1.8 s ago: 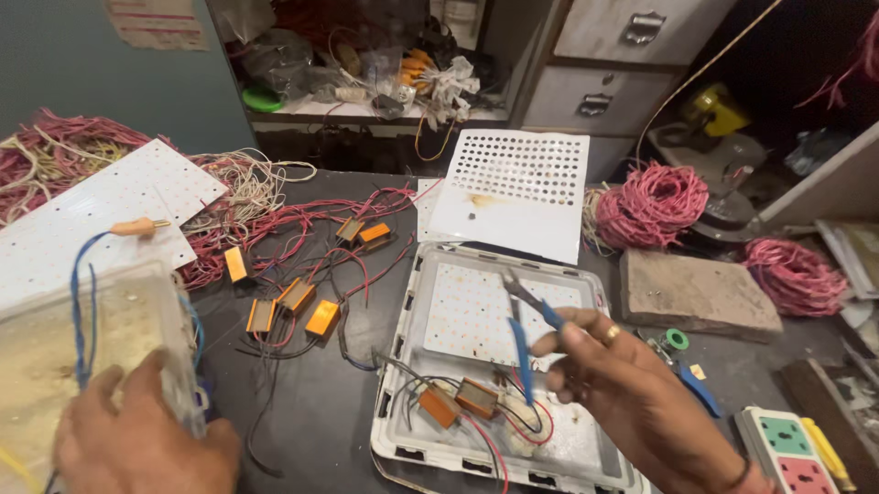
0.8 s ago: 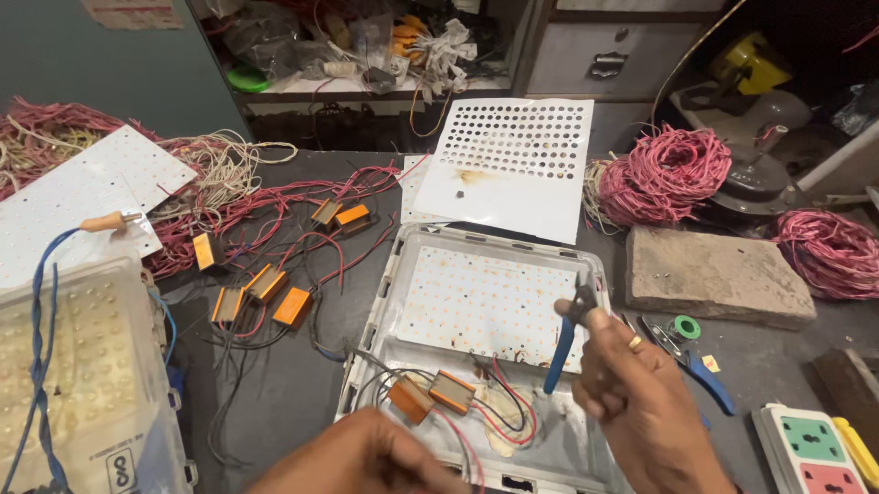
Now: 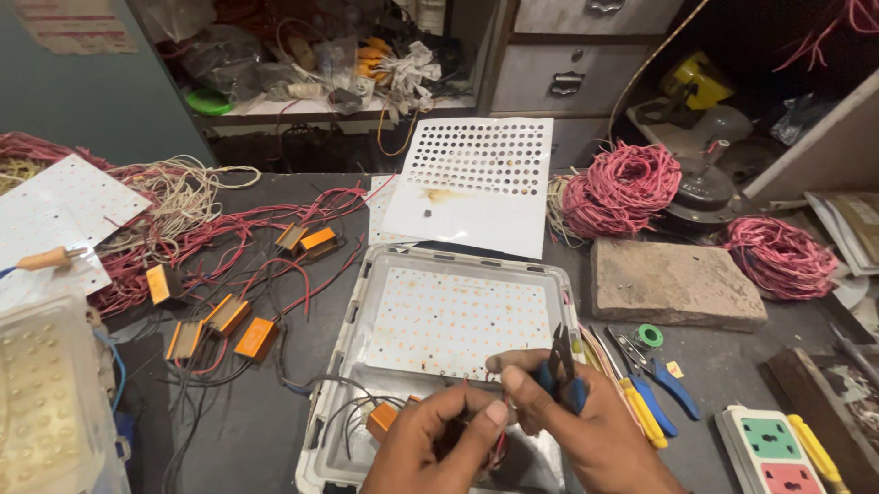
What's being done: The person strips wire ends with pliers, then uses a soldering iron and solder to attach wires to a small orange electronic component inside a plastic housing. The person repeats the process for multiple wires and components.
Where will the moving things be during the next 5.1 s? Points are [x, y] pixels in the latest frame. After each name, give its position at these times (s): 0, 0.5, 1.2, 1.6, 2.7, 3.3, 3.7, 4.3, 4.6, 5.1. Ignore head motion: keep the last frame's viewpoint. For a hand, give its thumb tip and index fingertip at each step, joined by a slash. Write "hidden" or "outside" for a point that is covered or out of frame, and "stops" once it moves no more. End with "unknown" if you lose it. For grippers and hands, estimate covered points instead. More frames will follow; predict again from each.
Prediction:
slim blue-handled cutting pliers: [562, 368] [565, 364] [506, 376] [505, 381] [494, 378] [493, 374] [617, 320] [547, 363] [533, 395] [506, 430]
orange components with red and black wires: [492, 442] [494, 437] [482, 433] [481, 435] [481, 434] [478, 430] [482, 437] [481, 448] [459, 409] [458, 402]
left hand: [502, 412]/[506, 429] [501, 399]/[484, 386] [473, 383]/[482, 368] [472, 384]/[478, 366] [467, 385]/[475, 364] [471, 385]/[474, 358] [477, 384]/[478, 368] [503, 417]/[460, 414] [498, 439]/[460, 387] [499, 454]/[463, 371]
right hand: [516, 382]/[506, 377] [517, 385]/[509, 386] [511, 384]/[503, 374] [498, 395]/[497, 375] [496, 392]/[493, 373] [496, 386]/[503, 394] [621, 327]/[581, 342] [504, 371]/[500, 367] [482, 432]/[484, 409] [469, 460]/[459, 451]

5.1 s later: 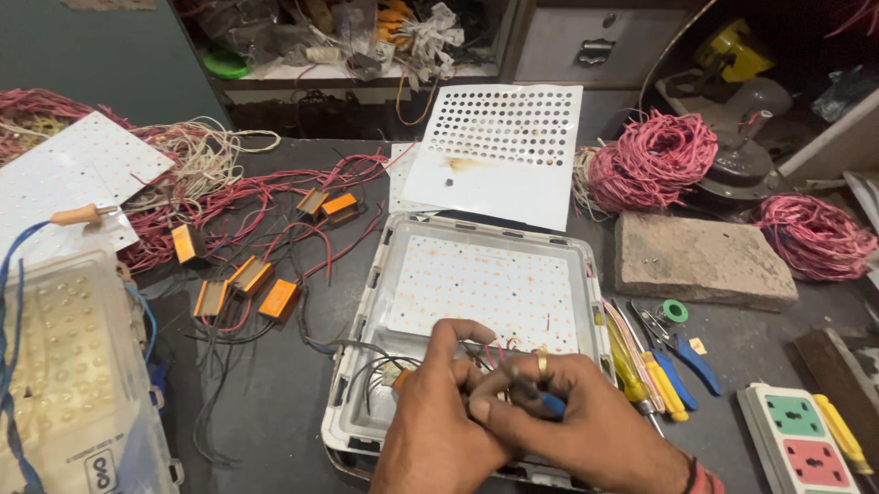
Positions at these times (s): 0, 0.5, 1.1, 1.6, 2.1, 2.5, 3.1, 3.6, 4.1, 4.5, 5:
slim blue-handled cutting pliers: [529, 394] [566, 332] [531, 325] [518, 334] [520, 337] [526, 341] [538, 347] [591, 313] [650, 323] [688, 329] [658, 357]
blue-handled wire stripper: [672, 349] [672, 349] [672, 349] [672, 349] [672, 349] [672, 349] [672, 349] [672, 349] [672, 349] [685, 344] [695, 340]
orange components with red and black wires: [481, 365] [508, 400] [501, 403] [501, 404] [502, 405] [507, 406] [514, 406] [505, 408] [509, 396] stops
left hand: [522, 416]/[487, 335] [511, 362]/[509, 340] [490, 339]/[497, 326] [496, 345]/[504, 332] [497, 349]/[509, 330] [501, 350]/[510, 330] [507, 352]/[514, 326] [501, 351]/[500, 330] [504, 347]/[494, 344] [507, 355]/[502, 338] [508, 353]/[506, 339]
right hand: [491, 421]/[480, 413] [524, 339]/[517, 344] [536, 339]/[531, 324] [530, 338]/[524, 336] [535, 338]/[534, 352] [539, 333]/[539, 354] [559, 325]/[544, 374] [615, 294]/[574, 334] [609, 292]/[612, 310] [659, 310]/[678, 322] [698, 353]/[706, 332]

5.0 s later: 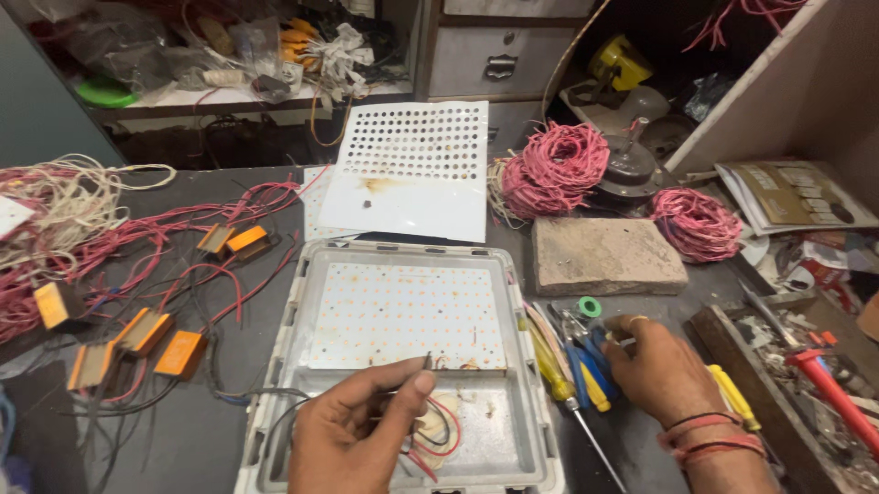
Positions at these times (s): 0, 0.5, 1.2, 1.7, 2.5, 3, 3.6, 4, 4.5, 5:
blue-handled wire stripper: [604, 338] [596, 338] [620, 259] [490, 322] [421, 372] stops
orange components with red and black wires: [431, 428] [431, 434] [428, 436] [420, 439] stops
left hand: [427, 382]/[426, 365] [431, 383]/[431, 367] [424, 380]/[426, 359] [414, 376]/[415, 356] [405, 373]/[409, 360] stops
right hand: [611, 348]/[617, 326] [606, 349]/[610, 327] [641, 260]/[623, 285] [516, 316]/[494, 304] [441, 383]/[424, 321] [436, 387]/[419, 321] [434, 389]/[427, 326] [433, 390]/[426, 328] [430, 382]/[432, 340] [428, 377]/[444, 363]

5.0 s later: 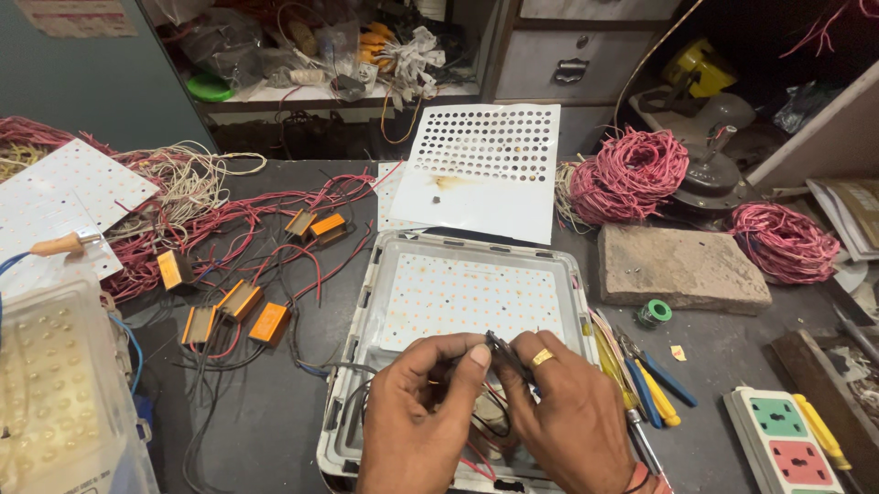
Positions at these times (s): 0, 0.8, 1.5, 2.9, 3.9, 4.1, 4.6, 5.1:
blue-handled wire stripper: [505, 351] [696, 306] [525, 390] [522, 346] [500, 350] [499, 350] [501, 350] [643, 287]
orange components with red and black wires: [489, 417] [481, 413] [469, 404] [490, 415] stops
left hand: [482, 356]/[485, 346] [470, 353]/[473, 346] [467, 351]/[464, 341] [476, 357]/[483, 352] [475, 356]/[480, 356] [474, 356]/[481, 355] [477, 353]/[484, 353] [494, 379]/[497, 370]
right hand: [499, 364]/[515, 352] [715, 274]/[672, 297] [478, 434]/[483, 430] [517, 349]/[521, 350] [498, 365]/[509, 345] [499, 367]/[509, 344] [502, 364]/[513, 359] [621, 275]/[611, 293]

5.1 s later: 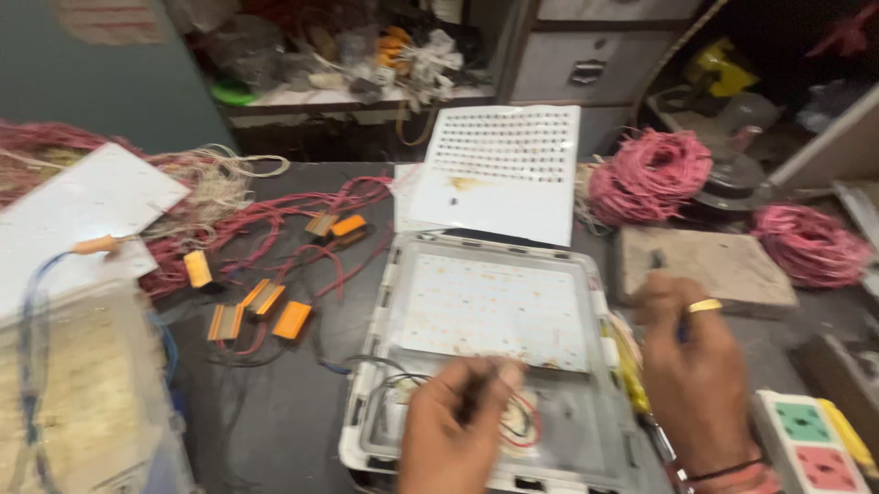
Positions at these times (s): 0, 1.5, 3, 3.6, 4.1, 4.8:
blue-handled wire stripper: [670, 295] [678, 402] stops
green solder spool: [680, 321] [680, 321] [546, 333] stops
orange components with red and black wires: [511, 417] [511, 416] [519, 427] [429, 402] [423, 397] [416, 393]
left hand: [517, 382]/[520, 373] [498, 375]/[494, 372] [521, 407]/[515, 391] [539, 399]/[530, 394] [536, 383]/[525, 376] [529, 386]/[521, 379]
right hand: [647, 282]/[636, 300] [698, 319]/[699, 298] [558, 356]/[548, 346] [565, 359]/[549, 347] [618, 341]/[608, 316] outside

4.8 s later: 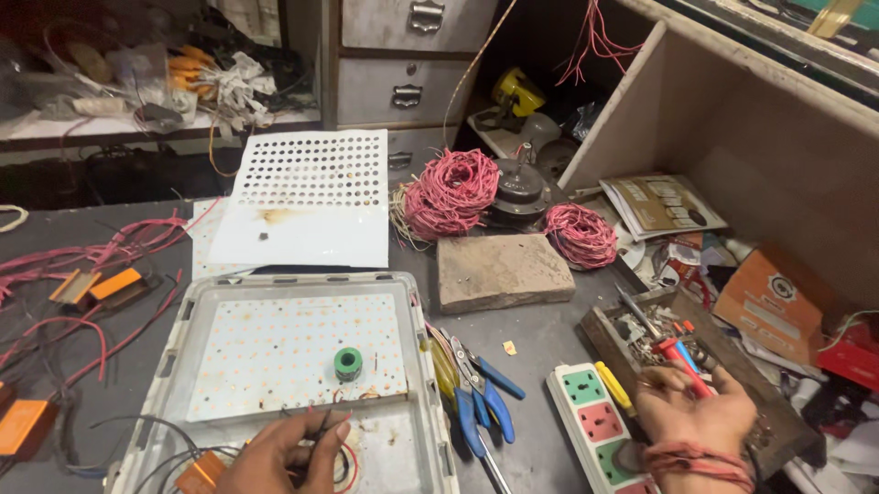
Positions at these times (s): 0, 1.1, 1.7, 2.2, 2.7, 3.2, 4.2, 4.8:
red-handled soldering iron: [673, 351] [567, 353] [549, 348] [522, 332] [508, 323] [499, 326] [528, 372] [475, 401]
right hand: [713, 364]/[690, 366] [600, 349]/[573, 349] [569, 349]/[571, 348] [525, 330]/[528, 336] [515, 332]/[517, 337] [506, 331]/[513, 342] [558, 366]/[556, 378] [498, 392]/[494, 397]

